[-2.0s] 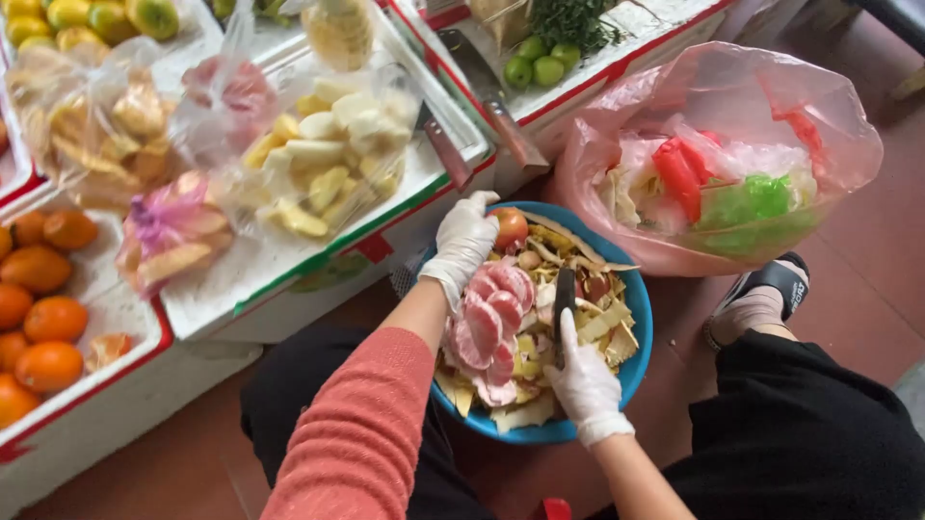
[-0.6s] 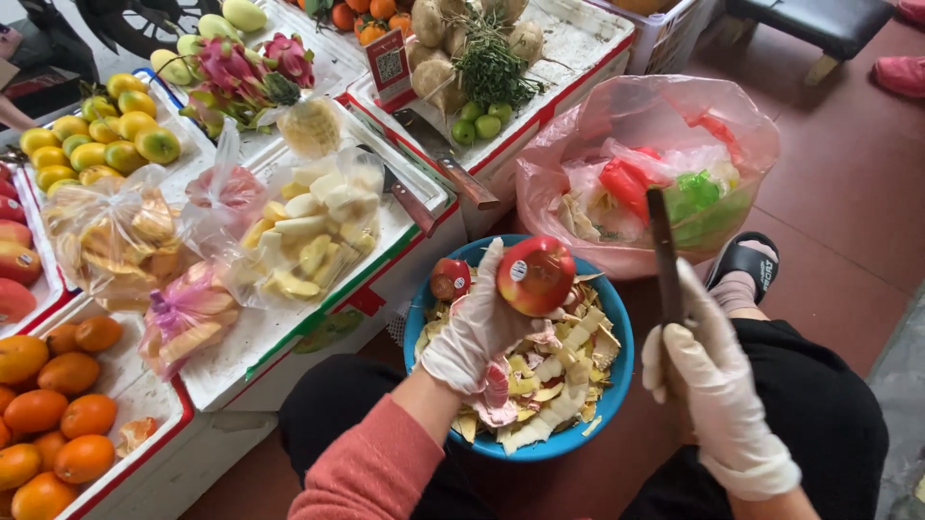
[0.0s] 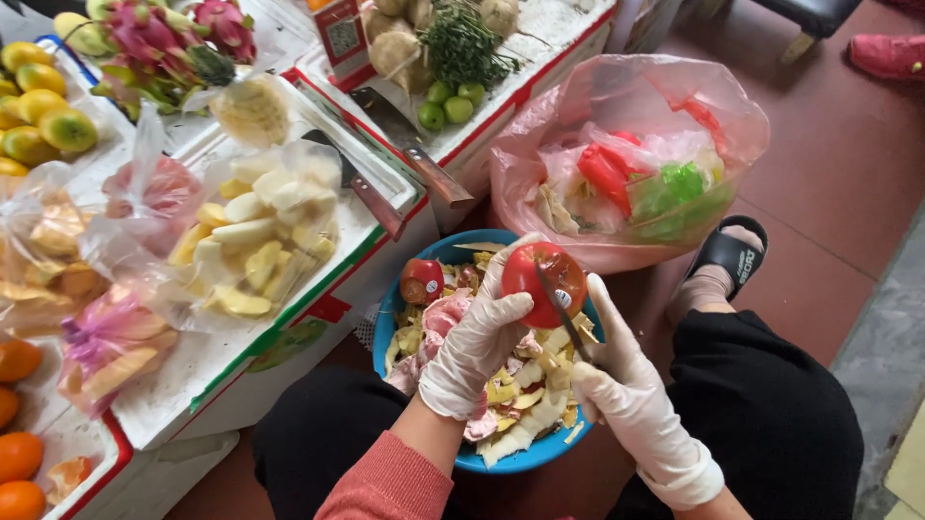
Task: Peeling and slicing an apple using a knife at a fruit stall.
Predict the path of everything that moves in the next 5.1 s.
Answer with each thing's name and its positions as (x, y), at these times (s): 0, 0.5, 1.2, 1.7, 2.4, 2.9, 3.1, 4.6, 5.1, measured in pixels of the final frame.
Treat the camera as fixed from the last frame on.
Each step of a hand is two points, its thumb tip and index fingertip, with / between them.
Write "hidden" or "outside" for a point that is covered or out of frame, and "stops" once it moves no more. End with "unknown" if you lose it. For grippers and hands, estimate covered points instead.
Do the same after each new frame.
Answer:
red apple: (543, 285) (559, 288) (581, 299) (578, 306) (554, 288) (539, 296) (536, 298) (547, 301) (544, 296)
wooden-handled paring knife: (575, 335) (577, 344) (592, 333) (587, 329) (642, 361) (599, 365) (586, 363) (619, 342) (609, 346)
left hand: (531, 299)/(535, 239) (555, 305)/(555, 242) (589, 327)/(570, 252) (572, 306)/(571, 263) (531, 296)/(550, 242) (484, 263)/(545, 248) (487, 257)/(542, 245) (551, 275)/(539, 264) (518, 256)/(536, 263)
right hand: (574, 364)/(593, 279) (571, 362)/(604, 275) (584, 348)/(608, 268) (578, 348)/(607, 271) (660, 348)/(634, 288) (624, 360)/(585, 282) (604, 357)/(578, 286) (623, 322)/(631, 285) (612, 339)/(622, 292)

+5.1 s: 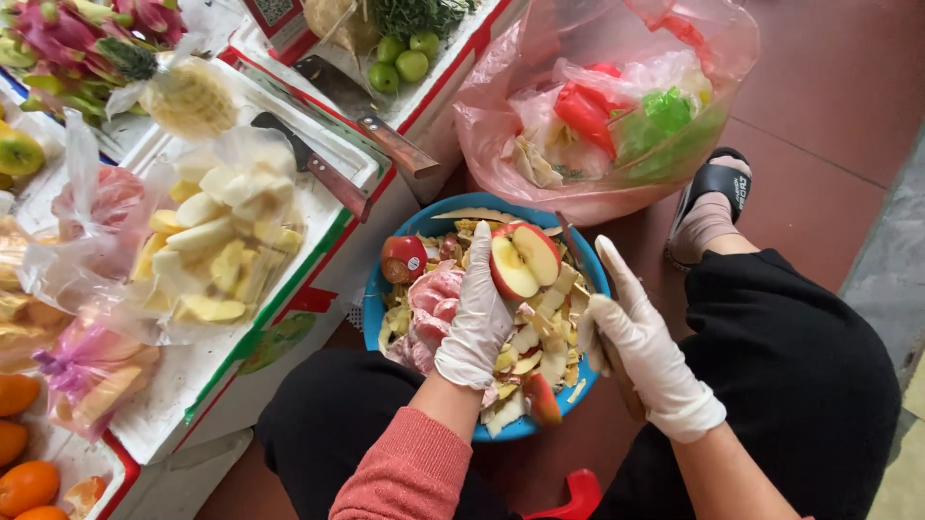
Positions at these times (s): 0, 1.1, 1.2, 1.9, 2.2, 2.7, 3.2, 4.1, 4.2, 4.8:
red apple: (525, 260) (516, 247) (534, 299) (512, 265) (522, 265) (523, 275) (487, 273) (518, 275) (513, 276) (516, 260)
wooden-handled paring knife: (596, 306) (521, 292) (535, 335) (522, 295) (534, 295) (542, 297) (568, 300) (579, 296) (566, 293) (527, 313)
left hand: (491, 221)/(512, 225) (466, 211)/(514, 199) (451, 199)/(495, 180) (464, 235)/(498, 221) (509, 207)/(524, 213) (496, 221)/(518, 231) (458, 228)/(476, 237) (492, 254)/(505, 248) (476, 243)/(501, 242) (475, 253)/(504, 227)
right hand: (596, 299)/(605, 246) (515, 316)/(552, 234) (500, 297)/(533, 214) (515, 315)/(533, 252) (525, 305)/(529, 257) (540, 299)/(536, 259) (568, 296)/(563, 271) (575, 278)/(569, 246) (564, 292)/(564, 249) (524, 326)/(544, 269)

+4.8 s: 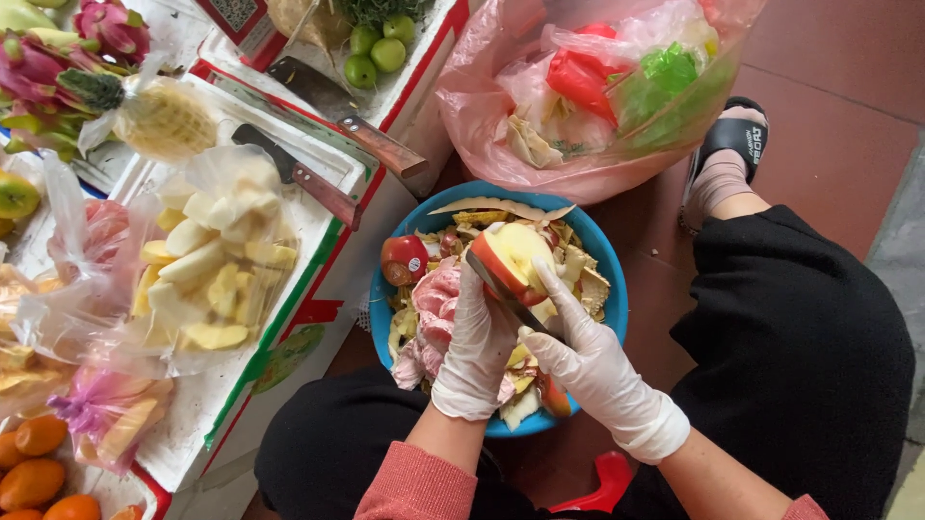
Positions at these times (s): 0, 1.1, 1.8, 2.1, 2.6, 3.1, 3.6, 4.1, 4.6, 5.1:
red apple: (512, 263) (514, 270) (510, 257) (508, 257) (473, 262) (459, 260) (434, 262) (443, 258) (440, 258) (437, 247)
wooden-handled paring knife: (529, 318) (538, 299) (532, 283) (539, 292) (555, 321) (505, 325) (488, 301) (498, 296) (498, 294) (528, 291)
left hand: (466, 263)/(497, 228) (509, 278)/(463, 192) (505, 260)/(456, 205) (496, 258)/(454, 217) (430, 261)/(448, 236) (405, 250)/(438, 228) (391, 264)/(397, 234) (416, 256)/(416, 227) (415, 262)/(406, 235) (387, 246)/(408, 226)
right hand: (527, 334)/(544, 268) (545, 325)/(544, 264) (541, 298)/(540, 249) (539, 289)/(540, 240) (557, 302)/(569, 279) (505, 348)/(510, 256) (491, 321)/(489, 262) (499, 313)/(496, 266) (499, 311)/(497, 262) (522, 278)/(514, 242)

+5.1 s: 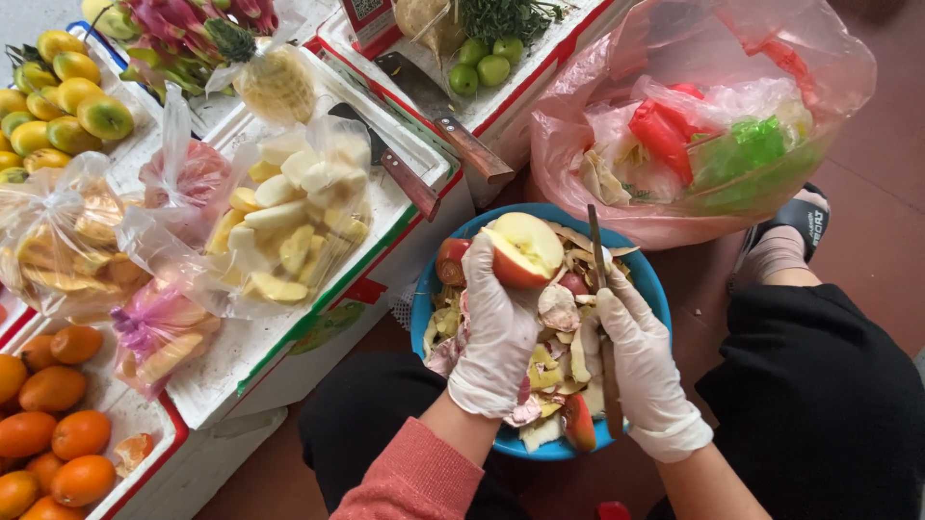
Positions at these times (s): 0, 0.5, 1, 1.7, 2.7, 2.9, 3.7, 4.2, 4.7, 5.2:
red apple: (522, 250) (542, 261) (537, 266) (551, 274) (549, 309) (550, 307) (544, 290) (559, 290) stops
wooden-handled paring knife: (604, 311) (569, 316) (569, 300) (594, 301) (614, 317) (617, 317) (596, 322) (596, 327) (597, 308) (597, 326)
left hand: (480, 237)/(495, 225) (495, 248)/(547, 237) (492, 256)/(539, 237) (505, 254)/(552, 238) (516, 262)/(551, 258) (515, 254)/(568, 257) (515, 245)/(539, 242) (526, 239)/(569, 243) (535, 247)/(554, 245) (534, 244)/(583, 251)
right hand: (605, 295)/(597, 262) (558, 335)/(590, 266) (558, 324)/(581, 270) (582, 323)/(593, 261) (608, 355)/(607, 275) (614, 352)/(610, 283) (591, 351)/(591, 288) (584, 346)/(594, 271) (601, 328)/(594, 271) (587, 348)/(589, 268)

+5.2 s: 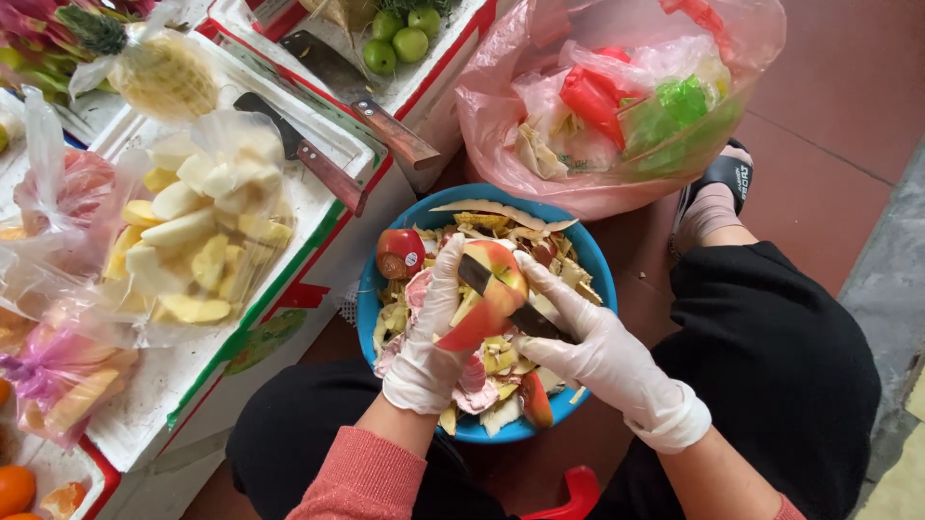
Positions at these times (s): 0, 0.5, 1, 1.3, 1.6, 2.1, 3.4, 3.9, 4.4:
red apple: (488, 280) (497, 274) (485, 292) (491, 303) (493, 316) (469, 309) (452, 341) (482, 299) (475, 303)
wooden-handled paring knife: (526, 316) (543, 296) (531, 307) (533, 327) (541, 316) (557, 333) (524, 336) (530, 328) (534, 325)
left hand: (455, 237)/(510, 237) (493, 274)/(487, 223) (463, 236)/(486, 257) (474, 261)/(495, 290) (487, 266)/(513, 299) (430, 272)/(473, 252) (409, 324)/(480, 251) (442, 269)/(494, 256) (436, 272)/(492, 247)
right hand: (517, 341)/(515, 255) (537, 322)/(539, 262) (532, 328)/(533, 259) (538, 343)/(531, 280) (537, 352)/(526, 296) (563, 337)/(532, 268) (531, 369)/(518, 299) (515, 356)/(525, 276) (519, 353)/(527, 261)

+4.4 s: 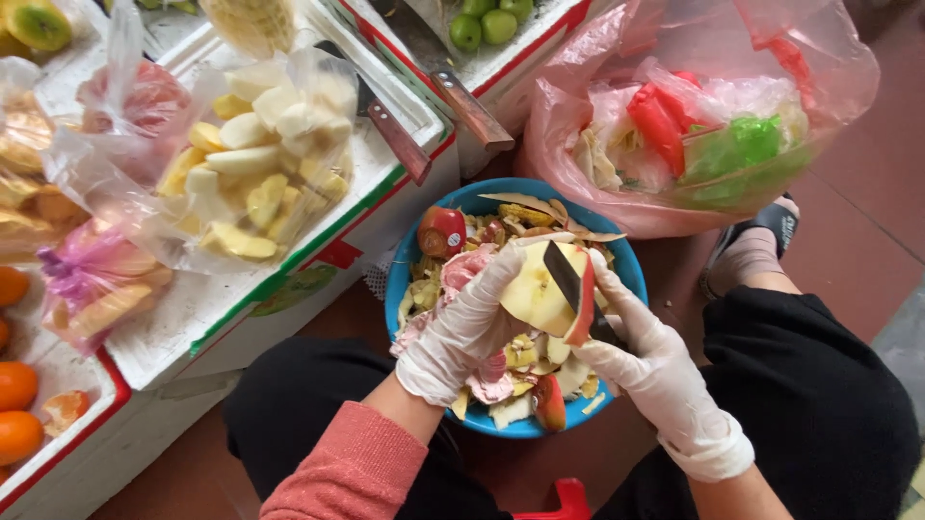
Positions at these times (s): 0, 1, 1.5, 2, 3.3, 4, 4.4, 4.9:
red apple: (546, 286) (531, 285) (523, 289) (527, 292) (527, 291) (543, 277) (541, 280) (558, 284)
wooden-handled paring knife: (594, 321) (578, 326) (573, 312) (574, 307) (569, 303) (582, 315) (582, 302) (584, 297)
left hand: (520, 247)/(569, 236) (521, 218)/(554, 231) (511, 222)/(550, 233) (511, 218)/(552, 224) (525, 226)/(567, 243) (565, 307)/(569, 239) (568, 320)/(566, 236) (570, 317)/(574, 206)
right hand: (578, 344)/(594, 258) (559, 348)/(574, 264) (571, 339)/(567, 264) (567, 333)/(567, 271) (569, 328)/(566, 277) (573, 335)/(574, 263) (577, 330)/(578, 272) (585, 320)/(569, 275)

